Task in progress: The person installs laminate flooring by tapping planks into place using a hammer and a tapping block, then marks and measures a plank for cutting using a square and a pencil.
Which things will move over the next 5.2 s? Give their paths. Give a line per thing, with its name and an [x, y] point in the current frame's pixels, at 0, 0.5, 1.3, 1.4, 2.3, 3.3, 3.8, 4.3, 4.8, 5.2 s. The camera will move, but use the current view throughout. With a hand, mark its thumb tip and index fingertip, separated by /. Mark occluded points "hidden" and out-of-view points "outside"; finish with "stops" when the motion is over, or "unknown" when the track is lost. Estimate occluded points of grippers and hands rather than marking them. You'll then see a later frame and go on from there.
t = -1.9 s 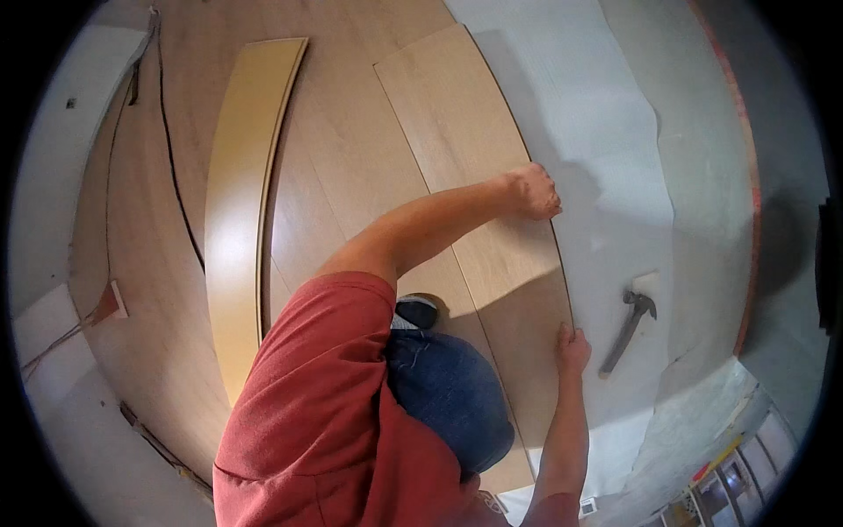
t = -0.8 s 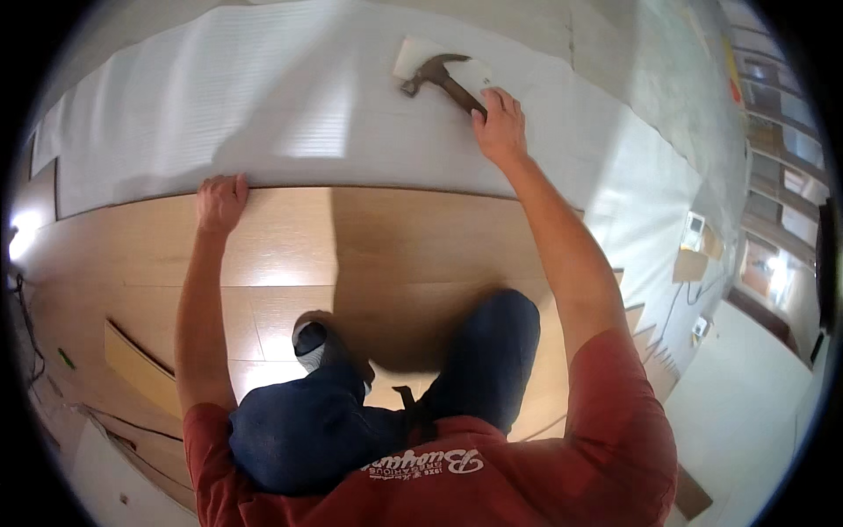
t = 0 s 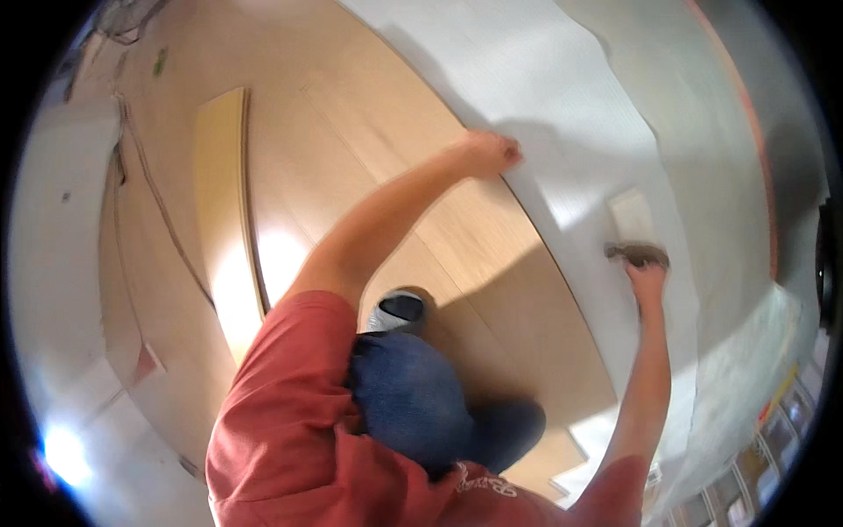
claw hammer: [640, 261] [549, 212] [628, 186] [628, 186] [605, 175] [691, 299] [659, 292] [603, 358] [608, 339] [602, 437]
white tapping block: [634, 224] [531, 171] [540, 191] [541, 192] [531, 184] [611, 276] [611, 296] [600, 304] [601, 301] [610, 410]
left hand: [520, 159]/[511, 153] [526, 137]/[516, 119] [537, 151]/[545, 130] [538, 151]/[547, 130] [537, 150]/[544, 137] [561, 240]/[583, 208] [567, 288]/[591, 255] [466, 210]/[480, 181] [325, 303]/[312, 279] [291, 441]/[262, 385]
right hand: [630, 264]/[636, 252] [535, 221]/[546, 205] [637, 202]/[653, 205] [636, 205]/[647, 203] [631, 210]/[635, 187] [659, 292]/[663, 282] [639, 309]/[645, 300] [593, 367]/[609, 358] [586, 314]/[598, 300] [570, 393]/[579, 388]

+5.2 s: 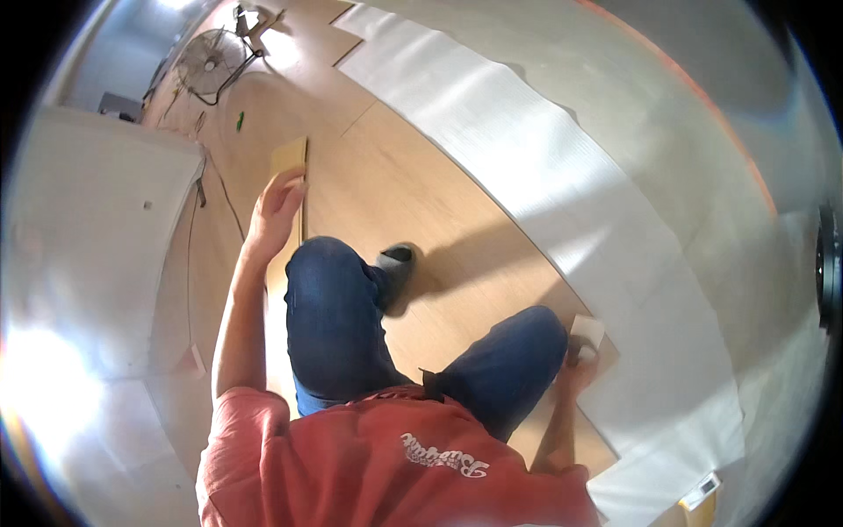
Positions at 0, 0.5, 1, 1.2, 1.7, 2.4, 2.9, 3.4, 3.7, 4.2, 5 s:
claw hammer: [576, 353] [595, 384] [597, 375] [600, 380] [607, 418] [615, 423] [611, 423] [612, 424] [616, 419] [613, 417] [613, 396]
white tapping block: [586, 336] [605, 377] [607, 371] [606, 372] [599, 376] stops
left hand: [301, 190]/[301, 172] [548, 334]/[556, 324] [550, 353]/[555, 348] [556, 368]/[563, 362] [563, 375]/[576, 373] [589, 379]/[590, 370] [593, 375]/[588, 363] [599, 375]/[590, 368] [594, 381]/[594, 373] [596, 374]/[589, 366] [225, 239]/[226, 228]
right hand: [562, 354]/[574, 352] [585, 381]/[589, 390] [588, 374]/[593, 383] [590, 378]/[594, 387] [602, 418]/[602, 420] [610, 421]/[609, 422] [606, 419]/[606, 419] [606, 424]/[605, 423] [607, 417]/[609, 416] [601, 419]/[602, 417] [613, 384]/[617, 379]

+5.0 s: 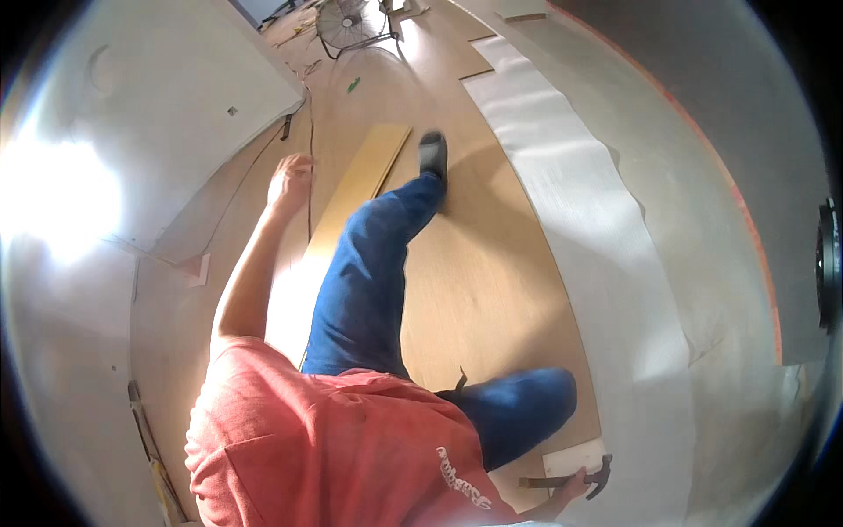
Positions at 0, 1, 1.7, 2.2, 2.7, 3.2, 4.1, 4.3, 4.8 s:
claw hammer: [580, 480] hidden hidden hidden hidden hidden [560, 391] stops
laminate plank: [336, 224] [356, 219] [348, 228] [369, 168] outside [590, 14] [545, 180] [546, 182] [548, 193]
left hand: [306, 172]/[311, 163] [376, 219]/[355, 206] [372, 224]/[365, 214] [338, 168]/[336, 170] outside unknown
right hand: [584, 467]/[589, 465] [593, 379]/[597, 385] [589, 198]/[591, 194] [568, 167]/[570, 164] [427, 23]/[436, 28] outside [574, 162]/[591, 180] [575, 163]/[592, 182] [573, 173]/[588, 189]

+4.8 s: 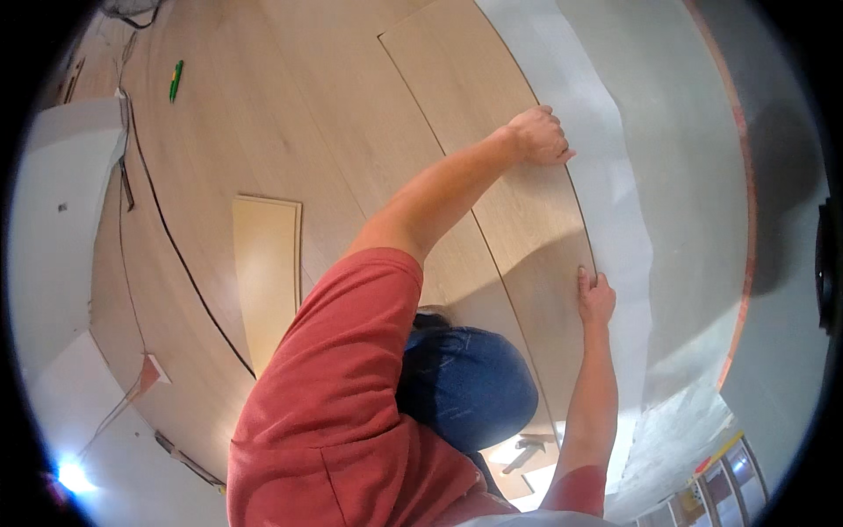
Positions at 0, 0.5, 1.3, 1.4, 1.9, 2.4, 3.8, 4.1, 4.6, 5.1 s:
claw hammer: [524, 455] [524, 455] [524, 455] [524, 455] [522, 440] [502, 440] [580, 287] [629, 188] [619, 111] [633, 110]
white tapping block: [514, 449] [514, 449] [514, 449] [514, 449] [514, 449] [505, 433] [533, 105] [529, 98] [530, 102] [535, 106]
laminate plank: [527, 217] [522, 223] [491, 249] [494, 253] [499, 252] [501, 200] stops
left hand: [569, 155]/[544, 150] [566, 150]/[538, 148] [508, 115]/[486, 106] [504, 112]/[482, 104] [516, 131]/[518, 119] [453, 183]/[464, 180] [540, 60]/[535, 59] [534, 60]/[532, 55] [534, 67]/[539, 58] [537, 69]/[542, 60]
right hand: [580, 268]/[592, 285] [576, 267]/[588, 282] [576, 331]/[580, 339] [580, 328]/[586, 334] [502, 457]/[523, 453] [499, 440]/[506, 436] [567, 286]/[577, 288] [637, 226]/[651, 221] [642, 153]/[652, 133] [645, 153]/[653, 131]

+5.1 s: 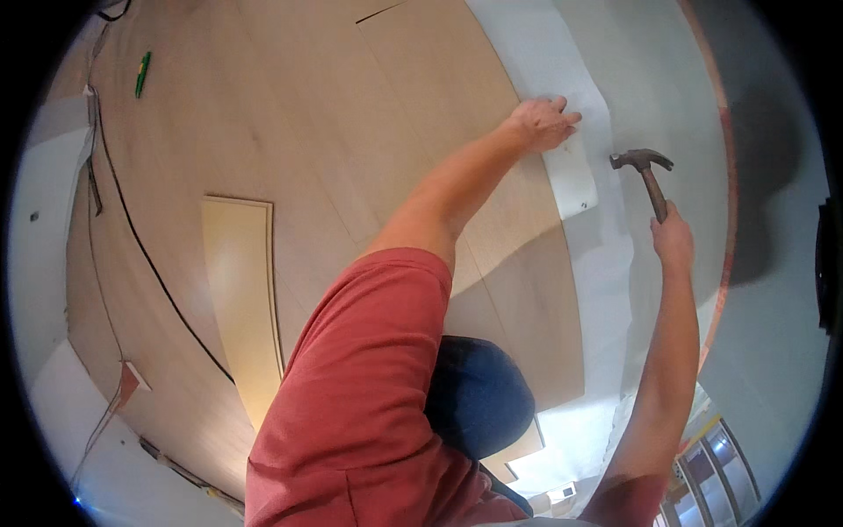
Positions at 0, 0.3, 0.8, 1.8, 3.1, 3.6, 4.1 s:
claw hammer: [651, 180] [637, 183] [660, 296] [631, 370] [545, 428] [552, 414] [540, 436]
white tapping block: [569, 174] [566, 176] [580, 216] [601, 317] [563, 416] [568, 403] [556, 412]
left hand: [571, 129]/[576, 117] [564, 131]/[572, 119] [578, 186]/[588, 160] [439, 262]/[466, 245] [547, 399]/[558, 385] [545, 403]/[546, 394] [538, 409]/[550, 397]
right hand: [653, 221]/[663, 200] [647, 225]/[655, 203] [648, 327]/[656, 319] [615, 366]/[623, 364] [541, 419]/[538, 420] [545, 406]/[542, 408] [532, 426]/[531, 425]

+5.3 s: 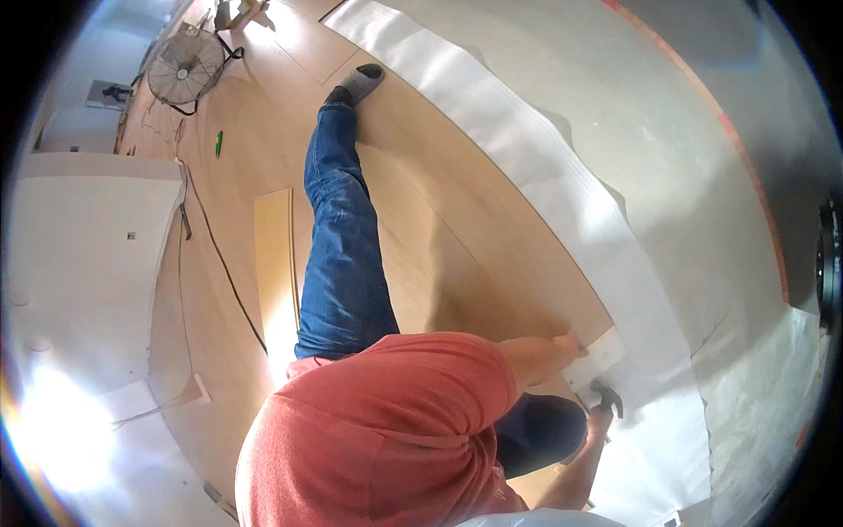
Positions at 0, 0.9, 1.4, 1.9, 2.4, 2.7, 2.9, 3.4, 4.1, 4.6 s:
claw hammer: [605, 406] [615, 422] [605, 397] [607, 402] [606, 403] [613, 378] [606, 371] hidden hidden hidden
laminate plank: [275, 283] [275, 283] [275, 283] [275, 283] [275, 283] [275, 283] [275, 283] [296, 326] [320, 315] [222, 286]
left hand: [584, 358]/[571, 341] [589, 357]/[581, 342] [585, 356]/[573, 335] [587, 356]/[578, 344] [582, 348]/[581, 338] [498, 254]/[507, 248] [213, 222]/[216, 211] [311, 326]/[304, 324] [297, 313]/[295, 319] [206, 300]/[212, 318]
right hand: [598, 405]/[595, 408] [604, 415]/[599, 418] [598, 405]/[596, 408] [597, 403]/[596, 404] [594, 398]/[592, 399] [599, 369]/[600, 369] [611, 355]/[613, 359] [567, 393]/[575, 390] [651, 331]/[653, 327] [447, 114]/[452, 96]

